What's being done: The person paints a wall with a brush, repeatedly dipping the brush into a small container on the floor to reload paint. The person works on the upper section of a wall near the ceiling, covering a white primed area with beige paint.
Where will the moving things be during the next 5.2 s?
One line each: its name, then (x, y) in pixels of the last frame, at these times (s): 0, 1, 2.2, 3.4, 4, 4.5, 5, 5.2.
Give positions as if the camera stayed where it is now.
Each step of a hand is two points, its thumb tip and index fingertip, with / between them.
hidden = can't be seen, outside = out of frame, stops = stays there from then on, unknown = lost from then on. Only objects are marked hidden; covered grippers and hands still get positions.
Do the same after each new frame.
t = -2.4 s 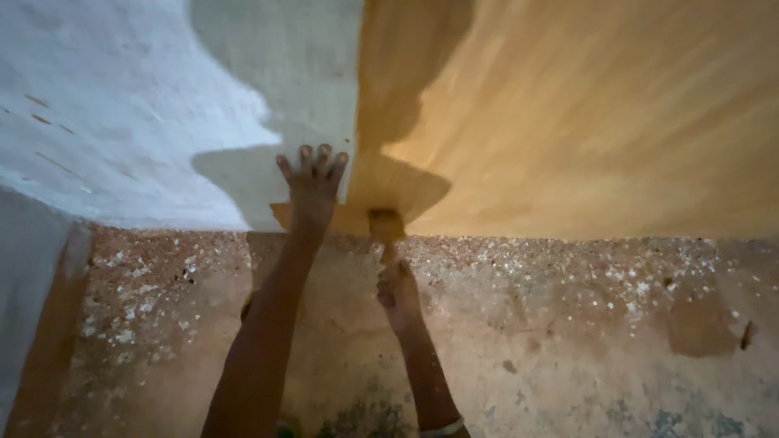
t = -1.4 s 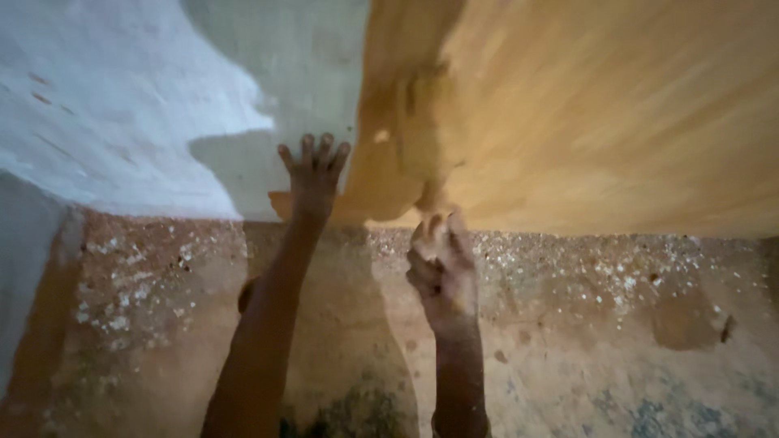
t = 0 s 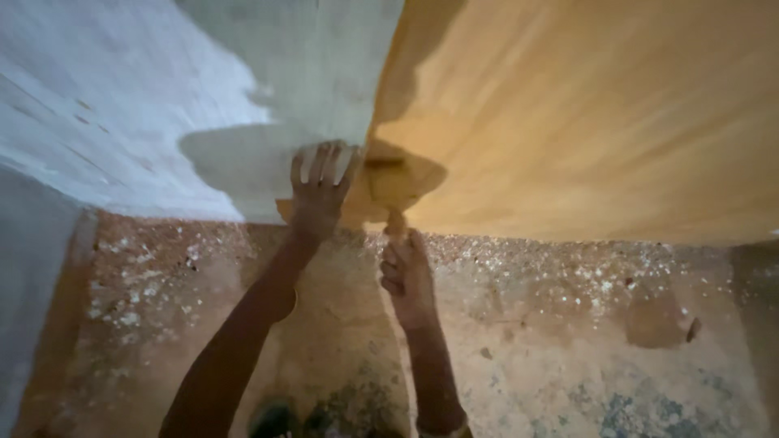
wide flat paintbrush: (392, 197) (450, 53) (454, 106) (393, 188) (406, 152) outside outside outside
left hand: (329, 185)/(354, 155) (340, 107)/(361, 13) (362, 118)/(399, 44) (318, 36)/outside (358, 63)/outside (360, 52)/outside outside outside
right hand: (405, 247)/(395, 244) (446, 143)/(446, 130) (476, 165)/(458, 180) (410, 198)/(394, 213) (421, 192)/(413, 206) (554, 39)/(502, 54) (556, 87)/(525, 79) (572, 31)/(525, 41)

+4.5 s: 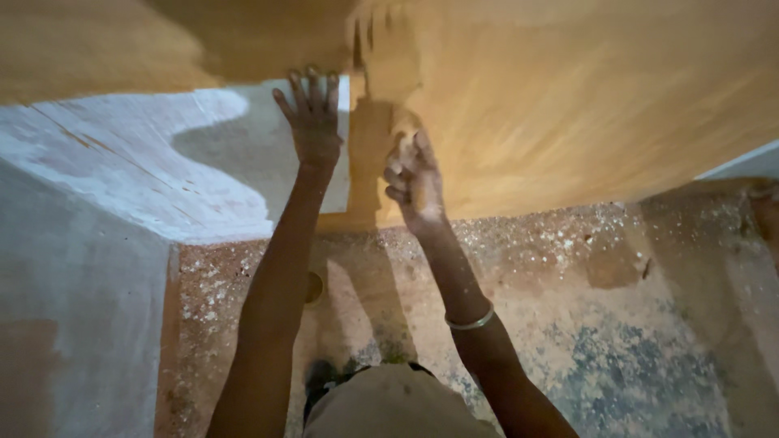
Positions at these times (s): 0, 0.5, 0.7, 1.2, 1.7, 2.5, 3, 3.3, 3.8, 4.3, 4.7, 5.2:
wide flat paintbrush: (396, 83) (408, 83) (408, 76) (428, 59) (400, 156) (420, 114) (386, 191) (427, 42) (384, 168) (384, 167) (424, 20) (403, 142)
left hand: (339, 131)/(330, 77) (305, 106)/(322, 70) (318, 112)/(313, 66) (359, 78)/(349, 29) (368, 79)/(365, 17) (338, 93)/(342, 27) (326, 80)/(329, 12) (324, 91)/(321, 15) (305, 88)/(330, 26) (321, 74)/(332, 17) (336, 75)/(343, 12) (360, 74)/(369, 13)
right hand: (415, 146)/(397, 152) (428, 158)/(416, 153) (431, 131)/(411, 138) (442, 123)/(431, 120) (413, 180)/(406, 185) (435, 160)/(430, 161) (402, 192)/(401, 204) (439, 128)/(428, 125) (394, 185)/(387, 200) (400, 183)/(390, 192) (431, 102)/(427, 98) (423, 169)/(417, 173)

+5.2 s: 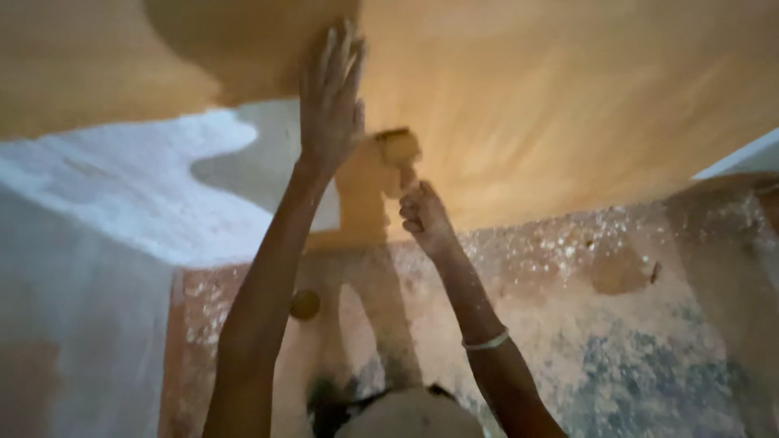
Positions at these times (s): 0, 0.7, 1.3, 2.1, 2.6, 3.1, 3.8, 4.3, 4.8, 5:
wide flat paintbrush: (400, 158) (403, 169) (383, 219) (372, 184) (379, 230) (386, 156) (372, 191) (382, 174) (385, 200) (394, 177)
left hand: (355, 95)/(361, 38) (369, 109)/(366, 53) (337, 148)/(337, 103) (329, 174)/(329, 132) (329, 177)/(332, 128) (339, 182)/(333, 135) (331, 184)/(333, 139) (333, 179)/(333, 153) (337, 186)/(336, 161) (333, 182)/(337, 161)
right hand: (422, 184)/(416, 188) (420, 189)/(412, 195) (385, 222)/(387, 229) (379, 215)/(385, 218) (393, 229)/(390, 245) (396, 203)/(399, 189) (378, 227)/(383, 217) (391, 226)/(390, 217) (406, 228)/(401, 230) (403, 230)/(401, 222)

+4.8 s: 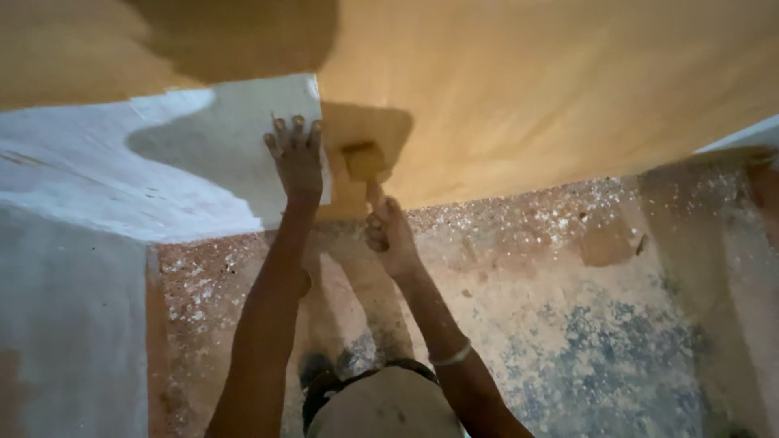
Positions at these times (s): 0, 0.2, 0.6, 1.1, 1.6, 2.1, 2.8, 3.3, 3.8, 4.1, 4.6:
wide flat paintbrush: (368, 172) (377, 148) (362, 192) (361, 194) (370, 161) (361, 197) (364, 211) (363, 205) (371, 186) (358, 202) (365, 189)
left hand: (316, 153)/(314, 125) (311, 148)/(315, 125) (307, 145)/(312, 122) (308, 155)/(313, 127) (310, 158)/(310, 132) (324, 175)/(317, 140) (324, 177)/(322, 144) (316, 151)/(334, 121) (290, 164)/(318, 138) (300, 161)/(319, 145) (323, 172)/(323, 146)
right hand: (390, 202)/(385, 205) (386, 207)/(384, 198) (381, 221)/(372, 219) (369, 230)/(370, 221) (381, 224)/(382, 214) (370, 226)/(369, 228) (371, 234)/(370, 236) (363, 228)/(362, 230) (381, 236)/(375, 227) (372, 228)/(366, 240) (372, 235)/(374, 232)

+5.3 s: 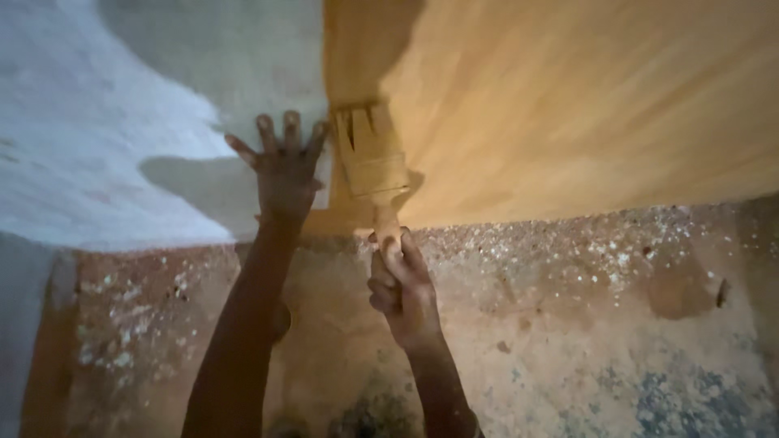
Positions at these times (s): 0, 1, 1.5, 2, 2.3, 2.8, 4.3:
wide flat paintbrush: (377, 176) (359, 239) (374, 180) (358, 281) (290, 333) (284, 338) (304, 332)
left hand: (330, 176)/(322, 123) (330, 183)/(328, 124) (327, 179)/(323, 120) (282, 283)/(260, 269) (262, 367)/(255, 362) (274, 370)/(263, 366) (275, 352)/(265, 353)
right hand: (396, 253)/(389, 255) (378, 263)/(367, 282) (380, 237)/(378, 237) (395, 304)/(380, 292) (335, 336)/(317, 328) (309, 340)/(293, 337) (348, 344)/(339, 332)

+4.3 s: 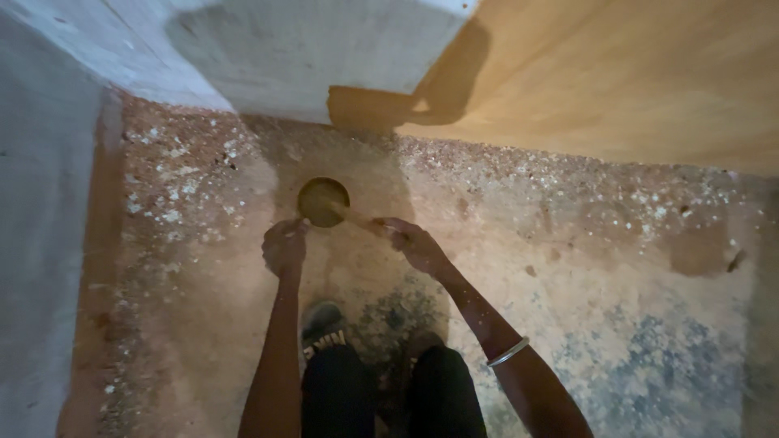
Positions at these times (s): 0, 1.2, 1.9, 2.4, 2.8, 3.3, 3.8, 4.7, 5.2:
wide flat paintbrush: (343, 212) (355, 210) (454, 156) (537, 181) (394, 168) (526, 177) (422, 147) (473, 164) (387, 153)
left hand: (305, 224)/(294, 223) (302, 222)/(292, 221) (375, 172)/(359, 153) (383, 157)/(381, 143) (391, 150)/(386, 137) (380, 140)/(372, 130) (333, 118)/(327, 112) (329, 119)/(333, 118) (339, 136)/(338, 129)
right hand: (387, 234)/(378, 221) (399, 254)/(389, 231) (466, 195)/(471, 179) (522, 205)/(531, 202) (404, 202)/(408, 184) (504, 203)/(511, 197) (416, 190)/(424, 172) (458, 198)/(469, 189) (400, 194)/(405, 170)

